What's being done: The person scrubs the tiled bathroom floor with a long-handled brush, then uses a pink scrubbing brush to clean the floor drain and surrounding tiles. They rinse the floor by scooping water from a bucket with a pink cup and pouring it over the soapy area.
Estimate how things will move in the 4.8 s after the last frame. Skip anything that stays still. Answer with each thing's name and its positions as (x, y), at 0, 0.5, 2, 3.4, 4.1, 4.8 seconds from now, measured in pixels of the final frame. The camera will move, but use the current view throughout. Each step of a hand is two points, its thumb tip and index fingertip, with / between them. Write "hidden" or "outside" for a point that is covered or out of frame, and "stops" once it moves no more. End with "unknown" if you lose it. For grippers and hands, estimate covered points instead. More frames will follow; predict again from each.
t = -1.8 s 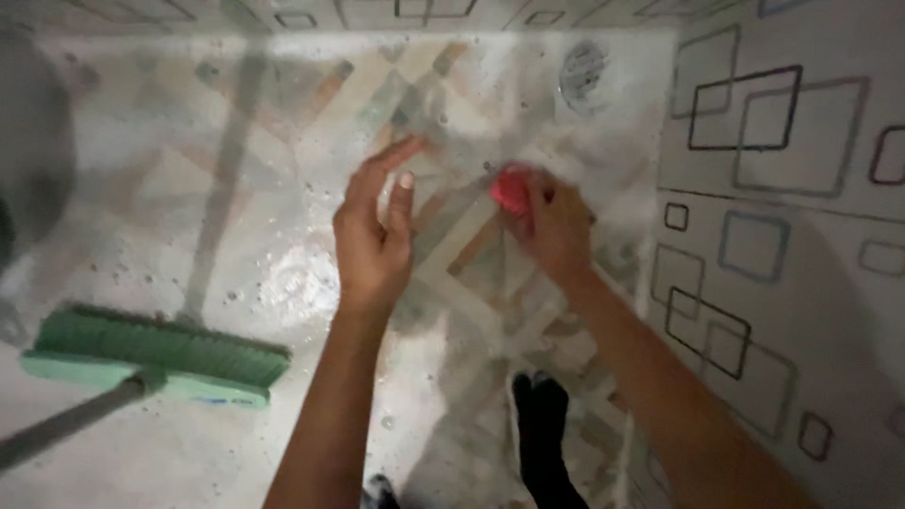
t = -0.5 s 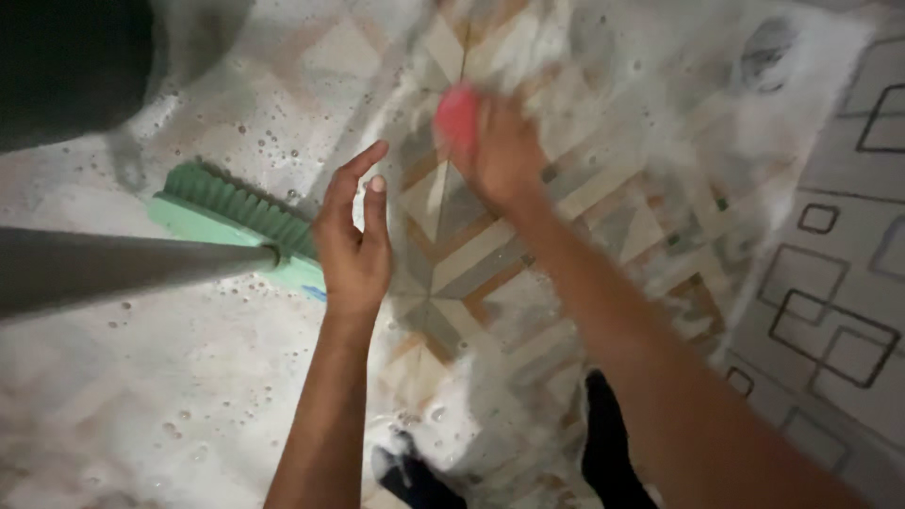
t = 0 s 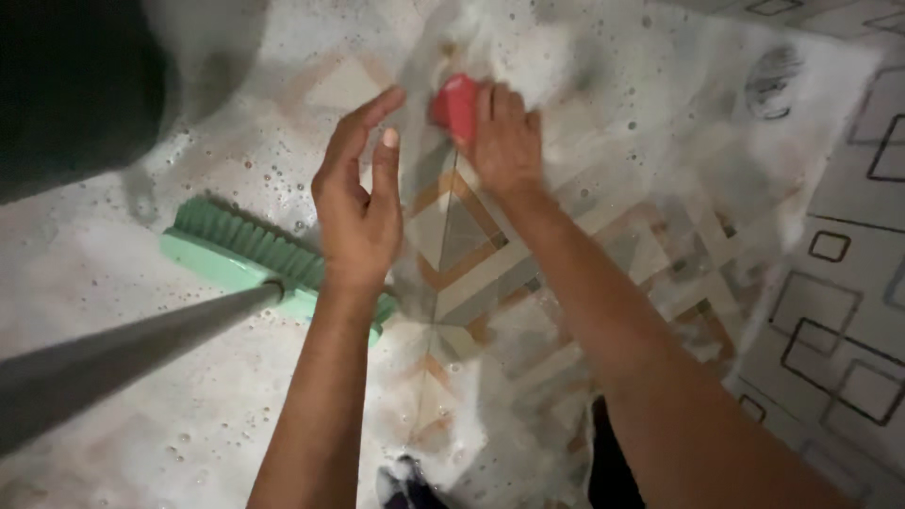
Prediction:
pink scrubbing brush: (458, 109) (406, 115) (407, 242) (417, 222) (443, 242) (483, 350)
left hand: (390, 127)/(398, 92) (383, 124)/(390, 88) (343, 54)/(359, 23) (372, 192)/(385, 164) (439, 187)/(452, 159) (508, 168)/(523, 142)
right hand: (454, 153)/(473, 108) (404, 149)/(413, 121) (406, 227)/(410, 199) (416, 225)/(427, 191) (459, 251)/(466, 216) (486, 356)/(479, 306)

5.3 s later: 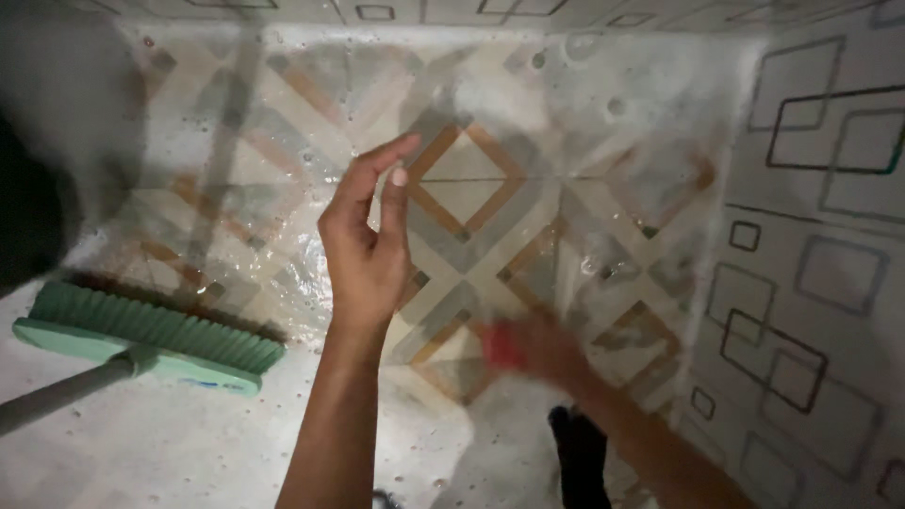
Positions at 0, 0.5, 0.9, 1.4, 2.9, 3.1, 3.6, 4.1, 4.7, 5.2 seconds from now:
pink scrubbing brush: (503, 345) (490, 248) (692, 217) (709, 190) (575, 275) (518, 399) outside outside outside outside
left hand: (397, 173)/(410, 143) (510, 182)/(523, 156) (527, 194)/(535, 169) (521, 210)/(534, 184) (465, 363)/(459, 324) (451, 423)/(430, 383) outside outside outside outside
right hand: (499, 336)/(505, 311) (469, 237)/(473, 212) (681, 217)/(706, 202) (675, 202)/(706, 191) (594, 241)/(563, 254) (535, 350)/(488, 375) outside outside/(13, 381) (63, 197)/(99, 186) outside

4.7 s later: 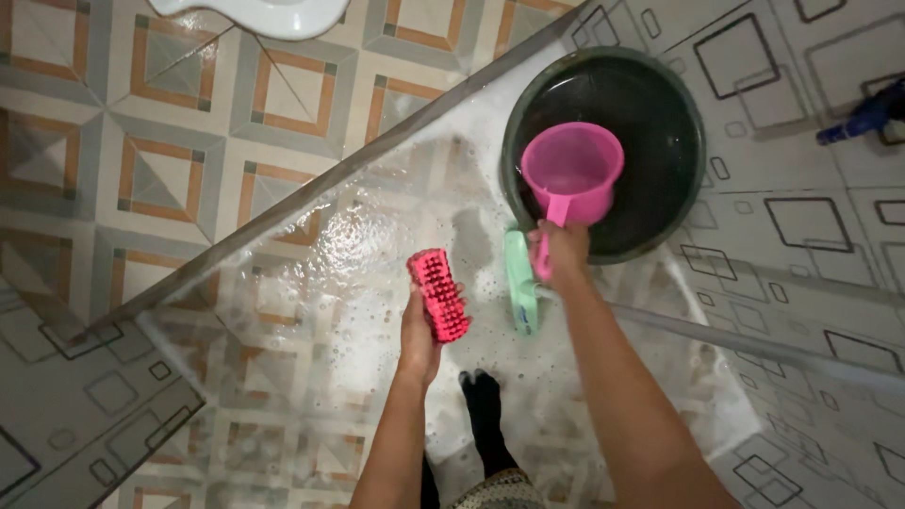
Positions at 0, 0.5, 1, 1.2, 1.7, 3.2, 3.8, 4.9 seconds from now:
pink scrubbing brush: (440, 296) (437, 286) (391, 276) (384, 279) (345, 301) hidden hidden hidden
pink water dipper with handle: (571, 171) (564, 183) (502, 243) (496, 245) (484, 251) (28, 424) outside outside
left hand: (412, 287)/(440, 276) (441, 295)/(428, 264) (411, 280)/(402, 260) (418, 281)/(384, 252) (395, 295)/(335, 254) unknown
right hand: (542, 222)/(544, 223) (592, 275)/(590, 275) (551, 351)/(567, 332) (550, 362)/(565, 347) (539, 362)/(550, 338) (191, 487)/(198, 476) outside outside

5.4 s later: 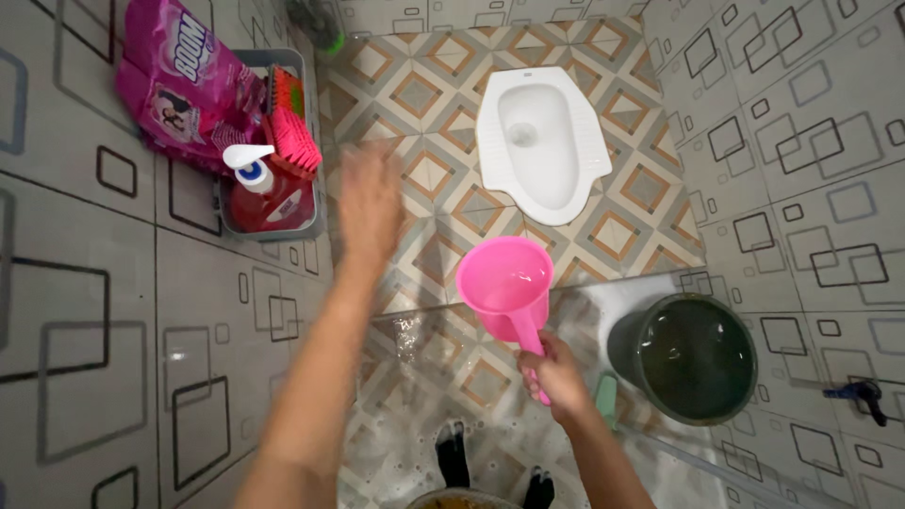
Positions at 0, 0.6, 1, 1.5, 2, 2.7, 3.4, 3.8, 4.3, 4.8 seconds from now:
pink water dipper with handle: (506, 286) (530, 276) (589, 300) (624, 320) (630, 339) (623, 343) (616, 347) (645, 346) (660, 378) (699, 352)
left hand: (385, 179)/(386, 155) (484, 271)/(498, 274) (551, 327)/(550, 272) (583, 351)/(599, 304) (616, 356)/(590, 326) (612, 367)/(610, 367) (605, 370)/(605, 368) (629, 362)/(619, 364) (596, 355)/(588, 341) (596, 332)/(590, 323)
right hand: (521, 358)/(518, 342) (548, 370)/(548, 354) (582, 365)/(577, 358) (594, 334)/(580, 323) (631, 401)/(626, 389) (816, 414)/(862, 421) (819, 391)/(799, 402) (639, 398)/(635, 391) (638, 407)/(641, 409) (687, 397)/(691, 397)

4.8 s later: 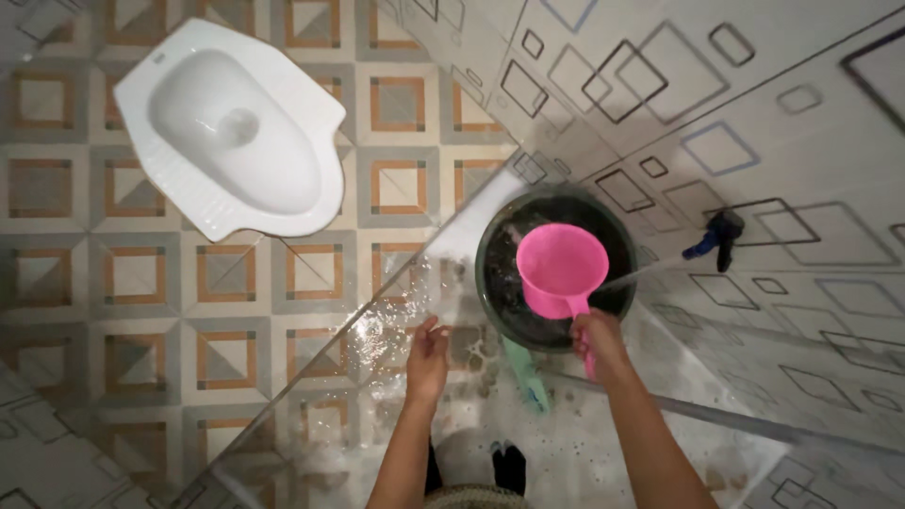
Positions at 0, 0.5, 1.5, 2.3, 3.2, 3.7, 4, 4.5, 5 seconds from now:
pink water dipper with handle: (561, 269) (553, 215) (584, 166) (563, 290) (576, 259) (563, 292) (555, 285) (515, 290) (356, 384)
left hand: (443, 332)/(437, 320) (412, 330)/(405, 314) (405, 337)/(399, 322) (441, 328)/(439, 309) (447, 335)/(445, 316) (446, 344)/(444, 326) (440, 354)/(437, 337) (403, 390)/(395, 374) outside/(292, 491)
right hand: (576, 325)/(579, 322) (560, 260)/(562, 262) (582, 249)/(585, 247) (555, 333)/(560, 326) (581, 275)/(581, 280) (555, 322)/(555, 329) (542, 314)/(543, 310) (552, 343)/(553, 341) (413, 422)/(417, 394)

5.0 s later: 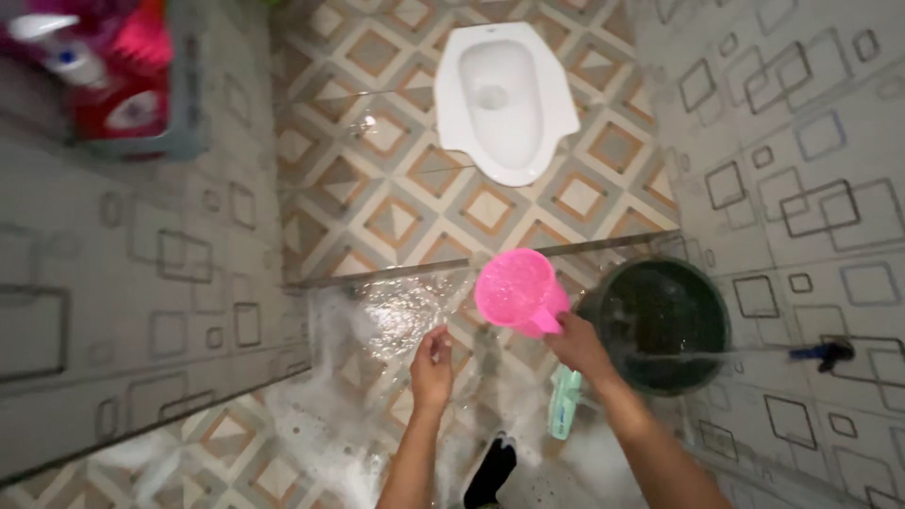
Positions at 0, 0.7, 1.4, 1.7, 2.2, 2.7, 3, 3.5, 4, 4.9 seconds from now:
pink water dipper with handle: (520, 291) (383, 296) (398, 270) (440, 257) (461, 268) (552, 265) (637, 277) (659, 306) (623, 296) (575, 193)
left hand: (447, 344)/(442, 328) (336, 405)/(328, 385) (323, 403)/(313, 382) (329, 381)/(323, 363) (401, 338)/(398, 321) (456, 313)/(463, 311) (488, 313)/(485, 297) (533, 277)/(535, 264) (544, 265)/(549, 254) (519, 227)/(522, 215)
right hand: (550, 337)/(554, 324) (412, 334)/(418, 315) (413, 285)/(423, 303) (454, 298)/(457, 286) (478, 318)/(488, 331) (586, 347)/(586, 327) (649, 319)/(652, 325) (641, 333)/(648, 331) (608, 318)/(613, 317) (587, 211)/(583, 214)

